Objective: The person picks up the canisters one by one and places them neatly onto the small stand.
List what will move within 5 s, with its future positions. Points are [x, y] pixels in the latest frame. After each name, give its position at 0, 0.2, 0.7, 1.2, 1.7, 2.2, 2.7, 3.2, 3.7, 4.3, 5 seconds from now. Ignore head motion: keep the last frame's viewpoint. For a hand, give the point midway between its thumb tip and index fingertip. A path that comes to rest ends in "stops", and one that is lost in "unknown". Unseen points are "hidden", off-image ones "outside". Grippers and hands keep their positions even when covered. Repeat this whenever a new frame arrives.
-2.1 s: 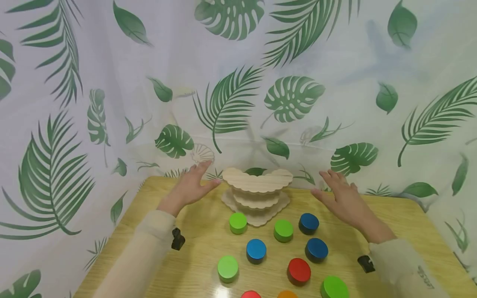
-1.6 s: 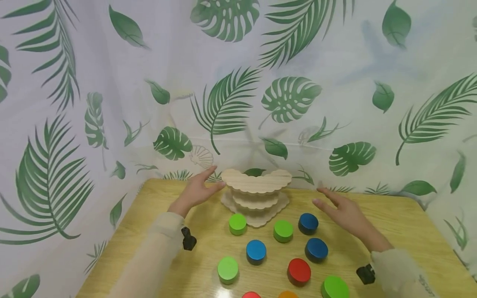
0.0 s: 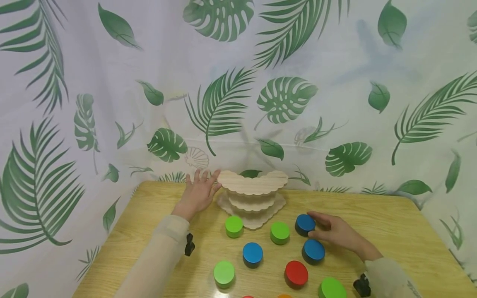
blue round canister: [305, 224] [305, 224] [306, 224] [304, 211] [289, 192] [271, 183] [254, 179] [241, 175] [232, 173] stops
right hand: [309, 215] [308, 215] [308, 215] [307, 203] [294, 187] [277, 178] [260, 176] [248, 172] [239, 169] stops

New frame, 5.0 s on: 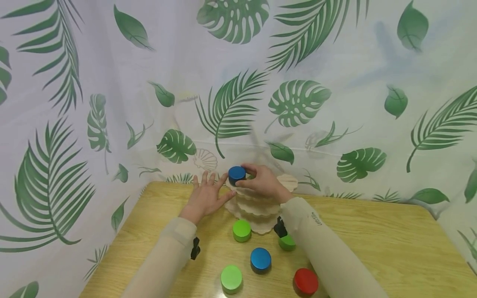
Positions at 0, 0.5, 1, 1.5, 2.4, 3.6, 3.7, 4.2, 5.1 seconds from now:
blue round canister: [323, 261] [323, 261] [323, 261] [323, 261] [323, 261] [324, 259] [325, 259] [324, 258] [306, 215]
right hand: [245, 172] [260, 172] [285, 185] [314, 207] [328, 240] [326, 247] [326, 248] [326, 248] [309, 209]

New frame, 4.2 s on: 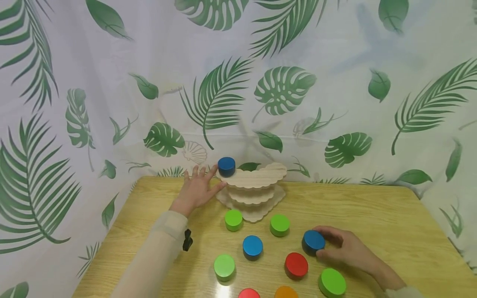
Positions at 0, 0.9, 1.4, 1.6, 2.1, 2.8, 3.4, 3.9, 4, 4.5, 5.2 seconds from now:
blue round canister: [313, 243] [294, 203] [274, 183] [268, 177] [256, 171] [249, 170] stops
right hand: [315, 233] [299, 196] [279, 180] [272, 175] [262, 168] [255, 167] [253, 169] [252, 168] [252, 169] [258, 166] [287, 175]

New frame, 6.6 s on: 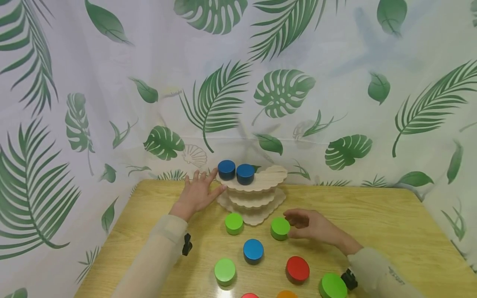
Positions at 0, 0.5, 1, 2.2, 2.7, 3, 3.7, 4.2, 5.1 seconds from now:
green round canister: [280, 228] [280, 228] [280, 228] [281, 183] [275, 177] [274, 176] [269, 175] [266, 175] [265, 175]
right hand: [290, 217] [286, 219] [285, 219] [286, 180] [279, 175] [279, 173] [274, 173] stops

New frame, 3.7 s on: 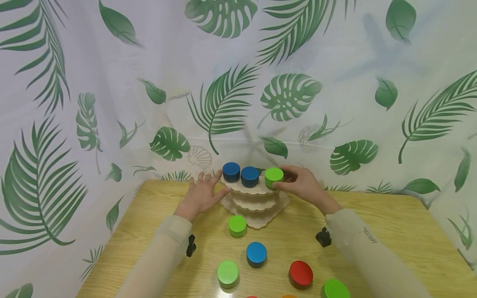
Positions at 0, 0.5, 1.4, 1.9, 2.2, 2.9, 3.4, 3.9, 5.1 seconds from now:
right hand: [278, 176] [276, 176] [275, 175] [276, 174] [283, 177] [308, 204] [326, 234] [340, 259] [340, 277]

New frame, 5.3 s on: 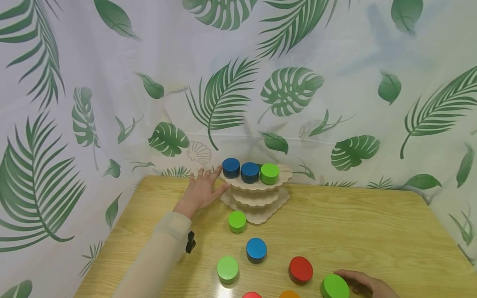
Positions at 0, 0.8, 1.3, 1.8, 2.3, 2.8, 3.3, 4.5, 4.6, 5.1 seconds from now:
green round canister: [335, 287] [337, 283] [331, 258] [322, 229] [311, 205] [302, 182] [298, 173] [286, 169] stops
right hand: [339, 273] [338, 269] [332, 246] [323, 220] [313, 199] [306, 179] [301, 170] [289, 167] stops

